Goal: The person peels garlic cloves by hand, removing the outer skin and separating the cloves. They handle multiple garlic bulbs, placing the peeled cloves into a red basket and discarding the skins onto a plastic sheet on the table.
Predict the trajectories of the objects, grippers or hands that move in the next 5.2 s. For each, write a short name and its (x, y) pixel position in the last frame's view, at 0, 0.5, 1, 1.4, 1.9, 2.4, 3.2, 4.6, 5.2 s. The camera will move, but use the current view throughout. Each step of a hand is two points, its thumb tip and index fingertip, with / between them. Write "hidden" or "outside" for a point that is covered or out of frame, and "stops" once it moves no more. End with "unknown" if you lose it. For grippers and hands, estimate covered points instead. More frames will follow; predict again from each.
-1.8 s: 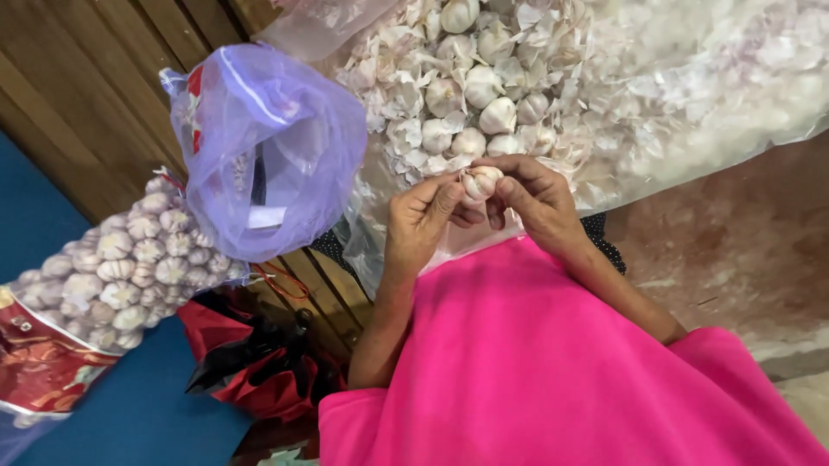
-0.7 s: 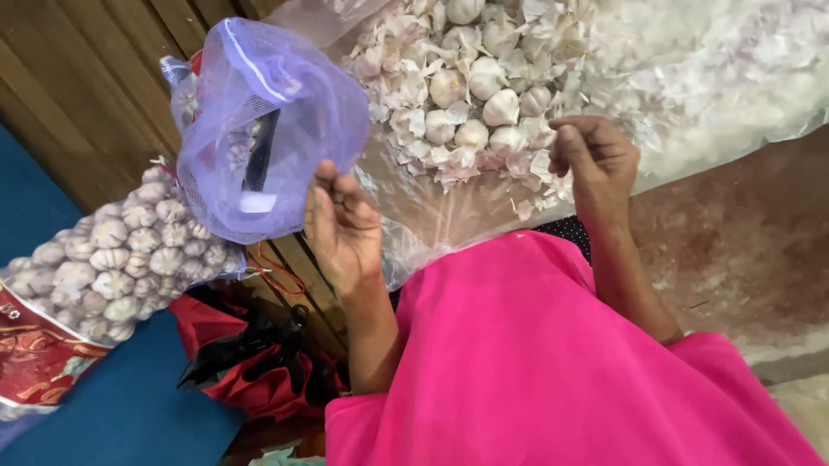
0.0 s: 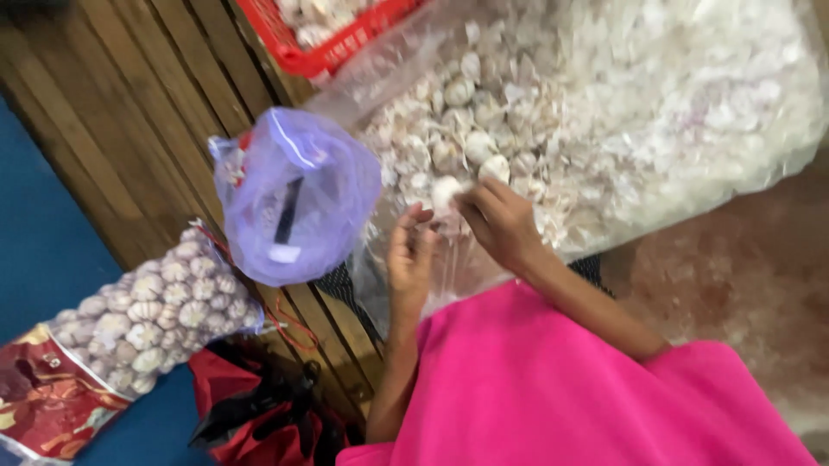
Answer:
white garlic bulb: (447, 194) (476, 222) (483, 238) (484, 237) (485, 239) (486, 240) (493, 234) (489, 224) (492, 227)
left hand: (431, 231)/(417, 204) (484, 235)/(479, 216) (476, 246)/(483, 237) (481, 249)/(485, 243) (481, 249)/(484, 244) (487, 249)/(488, 249) (486, 243)/(488, 242) (481, 240)/(488, 234) (489, 235)/(489, 229)
right hand: (460, 202)/(463, 205) (480, 227)/(487, 220) (489, 247)/(491, 240) (492, 247)/(489, 240) (490, 250)/(491, 244) (489, 249)/(491, 244) (507, 241)/(506, 239) (497, 240)/(501, 231) (491, 244)/(494, 228)

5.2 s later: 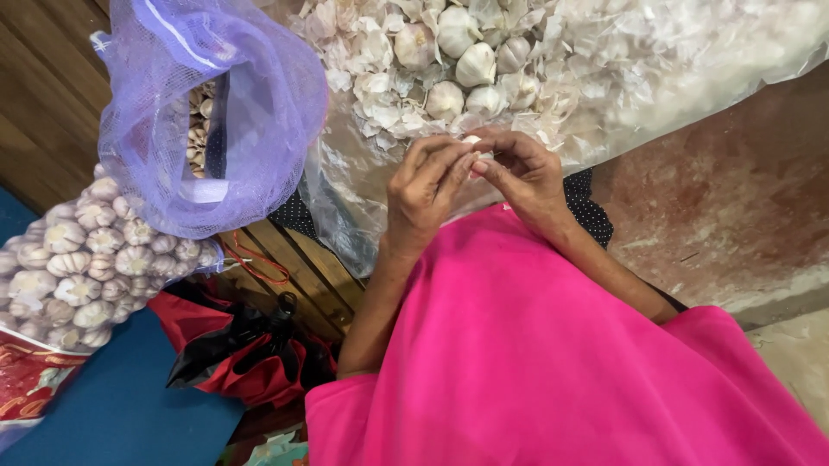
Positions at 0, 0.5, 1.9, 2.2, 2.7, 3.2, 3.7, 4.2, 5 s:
white garlic bulb: (474, 146) (480, 156) (480, 166) (479, 167) (474, 168) (476, 155) (464, 157) stops
left hand: (470, 157)/(470, 149) (475, 165)/(479, 159) (449, 166)/(456, 140) (468, 158)/(462, 140) (453, 143)/(454, 152) (455, 155)/(442, 143) (472, 178)/(458, 134) (476, 174)/(458, 132) (465, 173)/(454, 134)
right hand: (472, 166)/(475, 146) (473, 179)/(488, 139) (484, 191)/(500, 151) (479, 190)/(485, 160) (468, 192)/(477, 144) (480, 170)/(477, 139) (480, 163)/(470, 141) (486, 164)/(482, 145) (481, 175)/(476, 181)

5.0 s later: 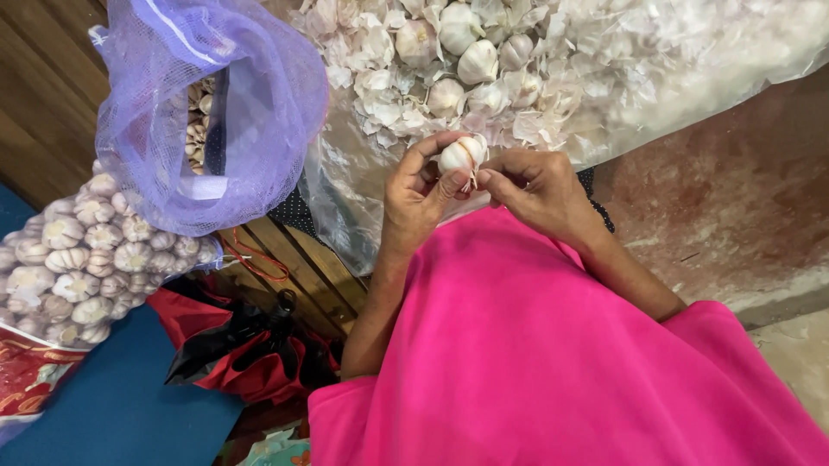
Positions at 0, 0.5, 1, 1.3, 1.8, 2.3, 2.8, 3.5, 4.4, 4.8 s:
white garlic bulb: (462, 157) (466, 161) (471, 167) (472, 163) (474, 151) (474, 152) (483, 148) (500, 158) (501, 164) (500, 178)
left hand: (465, 173)/(454, 133) (480, 180)/(465, 145) (472, 179)/(472, 142) (467, 179)/(464, 144) (465, 174)/(454, 138) (461, 162)/(463, 156) (463, 157)/(468, 166) (421, 149)/(422, 145) (481, 168)/(486, 165) (470, 154)/(473, 153)
right hand: (481, 174)/(476, 180) (476, 177)/(484, 181) (485, 189)/(499, 196) (480, 175)/(460, 138) (480, 164)/(476, 135) (473, 169)/(485, 139) (481, 165)/(495, 137) (520, 156)/(502, 150) (496, 183)/(502, 141) (515, 187)/(496, 158)

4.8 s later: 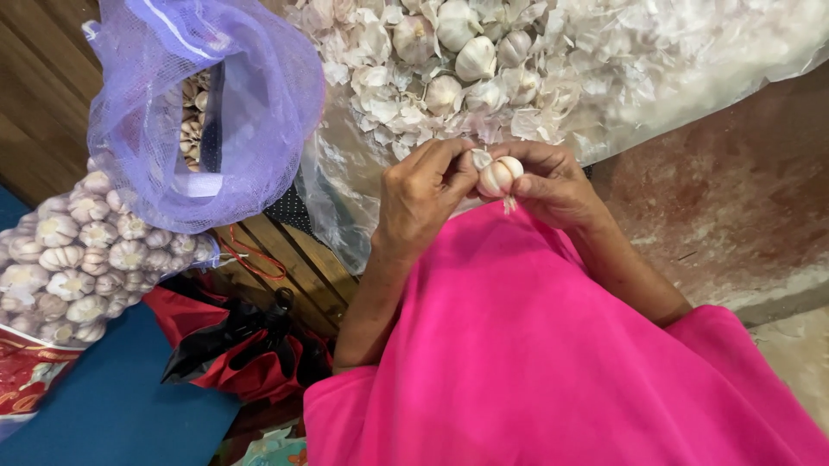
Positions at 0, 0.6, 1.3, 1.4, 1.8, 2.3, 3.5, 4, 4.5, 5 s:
white garlic bulb: (499, 175) (497, 175) (499, 144) (498, 147) (494, 164) (505, 162) (485, 156) (475, 156) stops
left hand: (469, 151)/(471, 149) (472, 145)/(474, 160) (490, 168)/(487, 165) (482, 167)/(479, 169) (484, 179)/(477, 185) (416, 152)/(428, 160) (499, 179)/(491, 121) (487, 186)/(466, 134) (477, 180)/(470, 127) (483, 182)/(473, 132)
right hand: (513, 184)/(495, 155) (513, 169)/(489, 153) (504, 147)/(507, 121) (502, 149)/(508, 122) (507, 160)/(502, 142) (521, 145)/(500, 142) (513, 143)/(489, 126) (493, 192)/(505, 166) (491, 180)/(494, 175) (490, 173)/(496, 170)

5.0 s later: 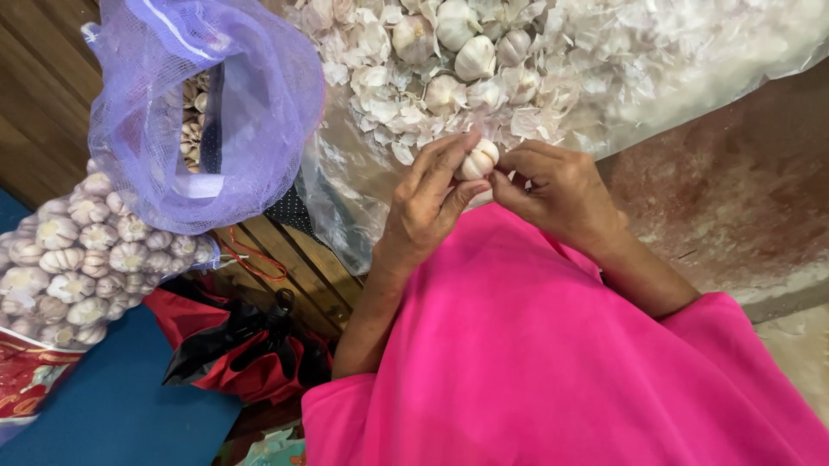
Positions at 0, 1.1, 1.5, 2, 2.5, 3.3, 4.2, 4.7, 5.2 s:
white garlic bulb: (477, 158) (472, 162) (473, 166) (473, 167) (468, 169) (469, 167) (465, 161) (465, 181) (456, 163)
left hand: (484, 184)/(473, 134) (465, 183)/(476, 134) (465, 181)/(479, 138) (472, 188)/(476, 140) (453, 174)/(476, 144) (468, 180)/(472, 140) (458, 174)/(462, 136) (438, 178)/(470, 151) (434, 174)/(443, 137)
right hand: (490, 175)/(496, 171) (530, 144)/(539, 154) (494, 182)/(491, 158) (479, 184)/(484, 168) (495, 166)/(487, 149) (492, 163)/(484, 153) (488, 164)/(487, 157) (495, 142)/(497, 141) (488, 143)/(492, 119)

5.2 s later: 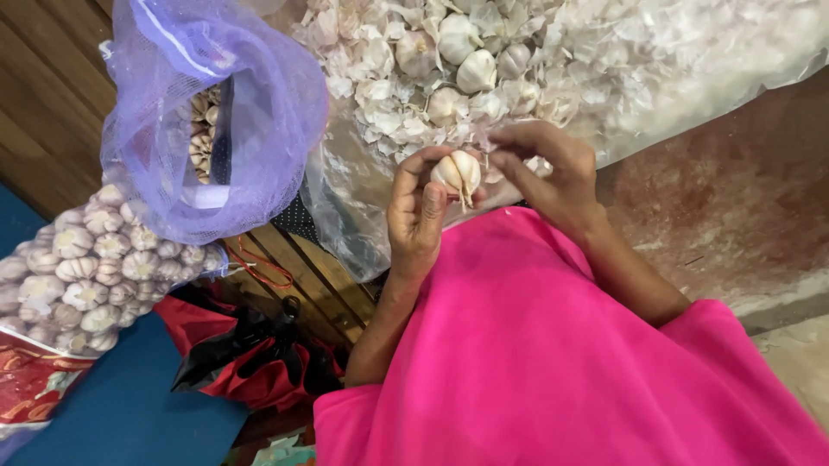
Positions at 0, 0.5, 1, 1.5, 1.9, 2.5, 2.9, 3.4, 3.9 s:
white garlic bulb: (456, 173) (475, 167) (484, 169) (489, 175) stops
left hand: (435, 184)/(444, 148) (470, 186)/(457, 167) (465, 183)/(467, 167) (473, 189)/(473, 174) (469, 177)/(470, 173) (478, 191)/(486, 183) (484, 181)/(488, 172) (495, 197)/(474, 149) (498, 205)/(485, 145)
right hand: (488, 153)/(491, 130) (477, 188)/(477, 135) (479, 201)/(488, 146) (479, 198)/(488, 154) (479, 194)/(483, 151) (483, 209)/(486, 157) (485, 199)/(494, 147) (483, 200)/(495, 152) (488, 200)/(506, 147)

